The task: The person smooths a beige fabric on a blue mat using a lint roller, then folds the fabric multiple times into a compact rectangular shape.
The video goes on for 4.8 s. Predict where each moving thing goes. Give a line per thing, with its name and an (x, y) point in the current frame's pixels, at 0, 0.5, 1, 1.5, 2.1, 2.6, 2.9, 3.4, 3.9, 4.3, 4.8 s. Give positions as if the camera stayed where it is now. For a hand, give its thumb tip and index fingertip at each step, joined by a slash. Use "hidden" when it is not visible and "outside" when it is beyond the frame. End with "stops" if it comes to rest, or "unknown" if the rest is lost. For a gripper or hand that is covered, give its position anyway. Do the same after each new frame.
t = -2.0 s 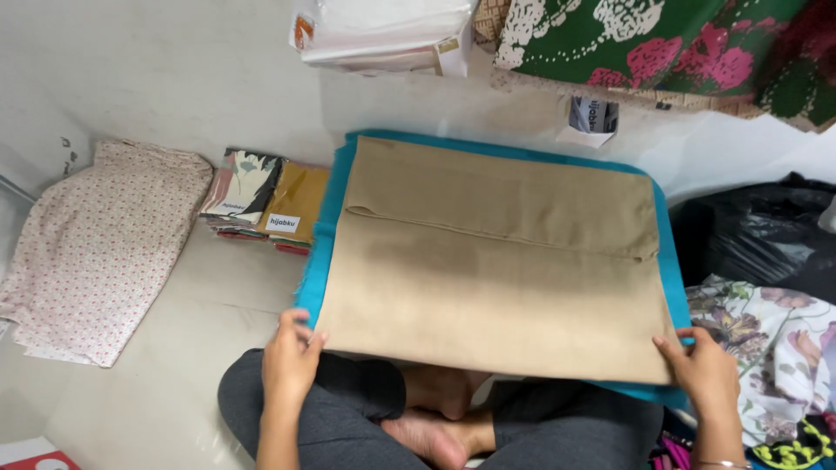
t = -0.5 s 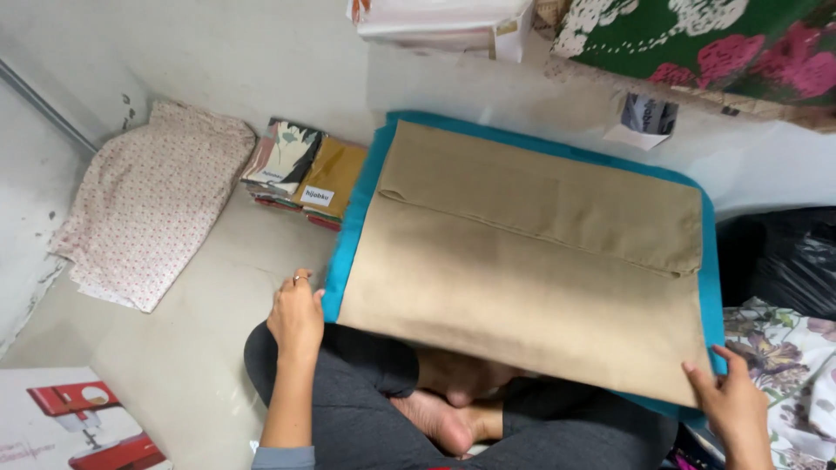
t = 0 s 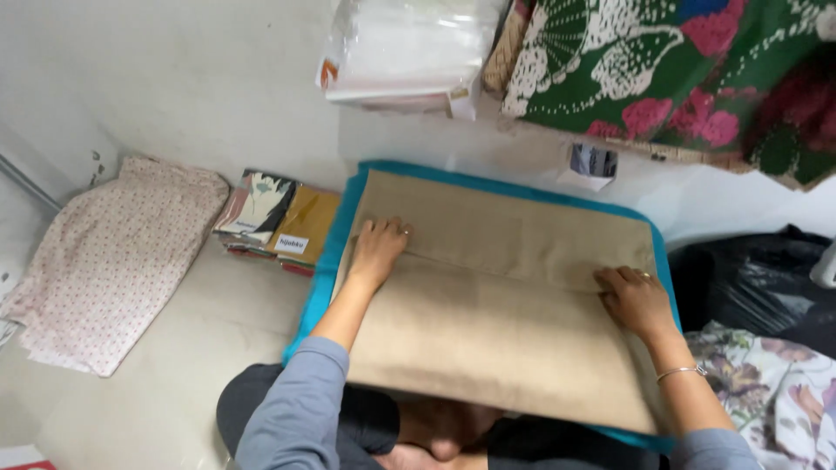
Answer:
beige fabric: (499, 294) (506, 298) (502, 306) (500, 302) (500, 302) (500, 302) (500, 302) (500, 302) (500, 302) (505, 309) (499, 311)
lint roller with grey handle: (827, 264) hidden hidden hidden hidden hidden (449, 318) (467, 334) (605, 266) (597, 275) (614, 265)
left hand: (392, 239)/(405, 230) (364, 243)/(369, 238) (348, 257)/(357, 251) (371, 193)/(362, 205) (418, 229)/(414, 202) (349, 284)/(331, 256) (326, 362)/(312, 356) (322, 367)/(310, 354) (396, 225)/(393, 211) (388, 202)/(389, 197) (377, 197)/(374, 193)
right hand: (606, 297)/(604, 276) (675, 291)/(659, 271) (680, 323)/(649, 301) (582, 257)/(574, 245) (812, 310)/(820, 302) (827, 321)/(804, 304) (498, 348)/(479, 311) (516, 360)/(503, 331) (622, 290)/(628, 289) (627, 248)/(633, 232) (629, 303)/(644, 303)

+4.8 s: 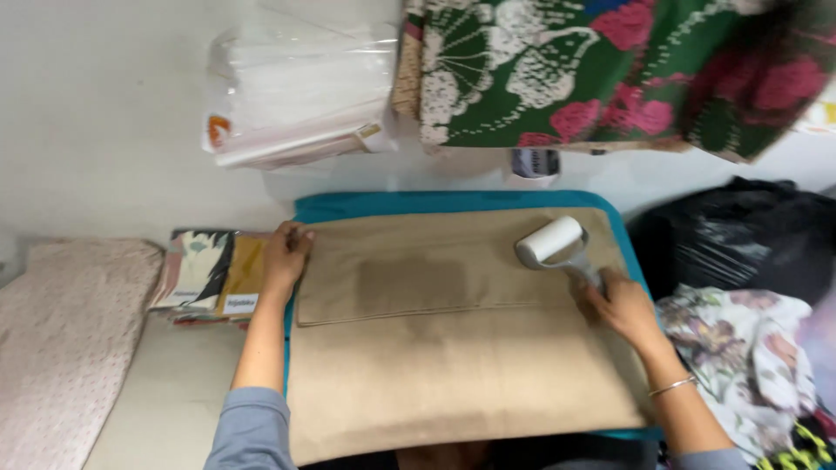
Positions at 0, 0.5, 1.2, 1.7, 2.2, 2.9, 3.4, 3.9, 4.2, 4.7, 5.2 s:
beige fabric: (460, 329) (467, 332) (472, 330) (479, 340) (496, 345) (467, 285) (456, 284) (456, 284) (456, 284) (451, 297) (454, 297)
lint roller with grey handle: (564, 256) outside (762, 225) stops
blue cloth mat: (289, 313) (289, 313) (289, 313) (289, 313) (289, 313) (289, 313) (246, 331) (270, 328) (271, 315) (284, 296) (284, 296)
left hand: (308, 235)/(305, 230) (322, 247)/(315, 237) (325, 288)/(331, 274) (304, 317)/(311, 307) (220, 266)/(214, 263) (312, 228)/(285, 215) (268, 402)/(281, 407) (270, 408)/(263, 424) (263, 413)/(254, 428) (340, 414)/(332, 395) (306, 403)/(316, 386)
right hand: (587, 289)/(601, 283) outside (601, 226)/(616, 210) (635, 243)/(639, 245) (771, 210)/(787, 213) (606, 212)/(626, 194) (647, 366)/(667, 363) (657, 388)/(668, 386) (651, 384)/(661, 386) (617, 352)/(642, 351) (635, 370)/(645, 382)

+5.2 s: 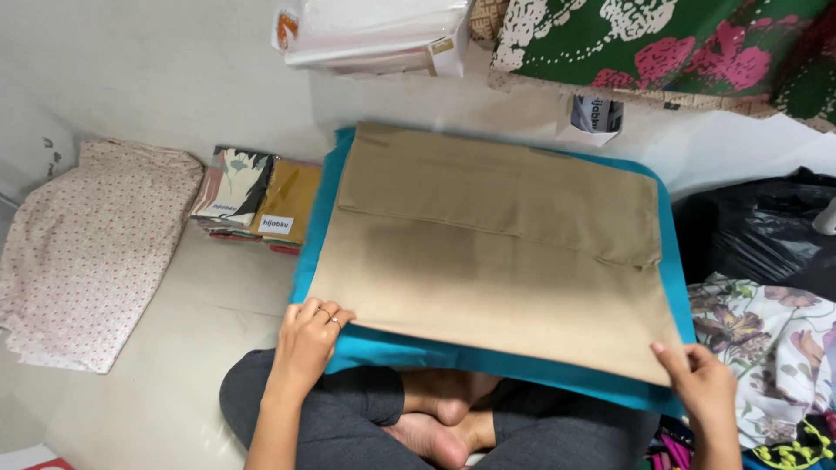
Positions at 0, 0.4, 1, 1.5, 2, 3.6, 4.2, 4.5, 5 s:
beige fabric: (494, 248) (500, 257) (513, 259) (507, 255) (503, 237) stops
lint roller with grey handle: (828, 217) (828, 217) (828, 217) (828, 217) (828, 217) hidden (416, 144) (430, 183) (417, 175)
left hand: (341, 325)/(350, 312) (358, 329)/(353, 313) (367, 150)/(351, 144) (394, 150)/(385, 145) (382, 202)/(388, 208) (372, 145)/(360, 142) (382, 181)/(375, 159) (378, 180)/(371, 156) (373, 168)/(356, 145)
right hand: (662, 348)/(669, 361) (672, 319)/(687, 328) (645, 190)/(648, 191) (645, 183)/(658, 183) (657, 222)/(676, 207) unknown

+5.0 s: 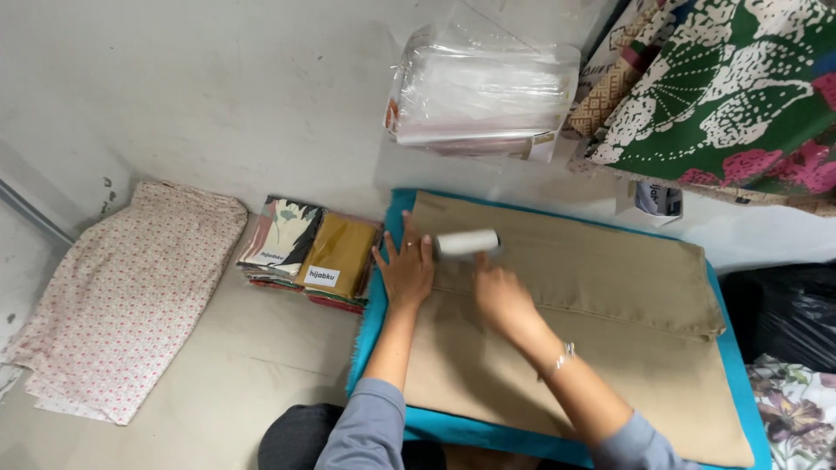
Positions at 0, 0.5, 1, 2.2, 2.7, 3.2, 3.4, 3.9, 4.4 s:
lint roller with grey handle: (469, 251) (466, 255) (522, 271) (678, 265) (714, 277) (725, 302) (727, 310) (734, 408) (715, 469)
left hand: (426, 240)/(409, 215) (446, 254)/(426, 220) (455, 268)/(441, 238) (452, 275)/(435, 239) (448, 274)/(431, 239) (449, 272)/(430, 237) (449, 271)/(429, 236) (483, 330)/(469, 287) (398, 346)/(372, 306)
right hand: (479, 273)/(483, 254) (480, 284)/(481, 259) (531, 299)/(529, 268) (657, 290)/(666, 275) (677, 309)/(691, 292) (677, 335)/(693, 314) (677, 343)/(692, 321) (679, 439)/(683, 397) outside/(703, 444)

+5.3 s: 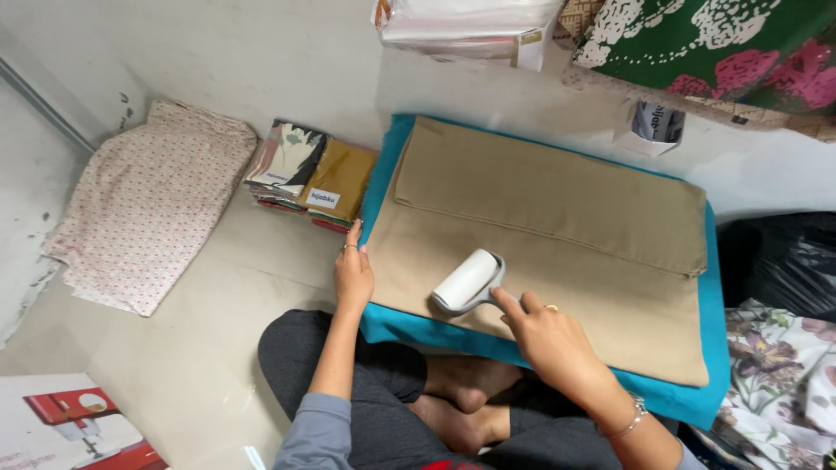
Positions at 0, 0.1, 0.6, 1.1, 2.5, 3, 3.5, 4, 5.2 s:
lint roller with grey handle: (473, 290) (459, 274) (480, 312) (567, 309) (710, 309) (670, 182) (680, 221) (683, 252) (623, 238)
left hand: (363, 250)/(358, 219) (364, 250)/(361, 220) (449, 223)/(446, 200) (464, 249)/(452, 210) (465, 250)/(451, 212) stops
right hand: (505, 316)/(491, 287) (486, 305)/(475, 276) (520, 357)/(511, 306) (584, 370)/(591, 326) (720, 359)/(733, 333) (669, 206)/(680, 192) (681, 256)/(689, 240) (685, 284)/(694, 266) (627, 268)/(634, 250)

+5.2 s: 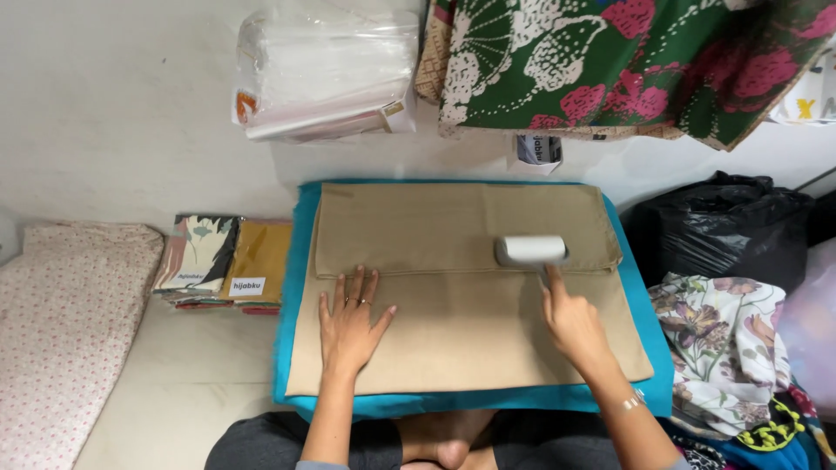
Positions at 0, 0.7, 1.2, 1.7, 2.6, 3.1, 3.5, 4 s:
lint roller with grey handle: (534, 257) (502, 263) (456, 226) (408, 189) (371, 244) (349, 213) (358, 230) (384, 316)
left hand: (396, 307)/(376, 274) (387, 300)/(365, 272) (379, 293)/(355, 271) (337, 266)/(322, 253) (322, 255)/(316, 259) (326, 257)/(315, 256) (322, 261)/(331, 248) (315, 267)/(327, 250)
right hand: (543, 286)/(547, 265) (510, 294)/(512, 270) (466, 260)/(468, 237) (421, 218)/(423, 198) (379, 276)/(384, 253) (362, 242)/(364, 223) (372, 268)/(375, 246) (401, 363)/(404, 320)

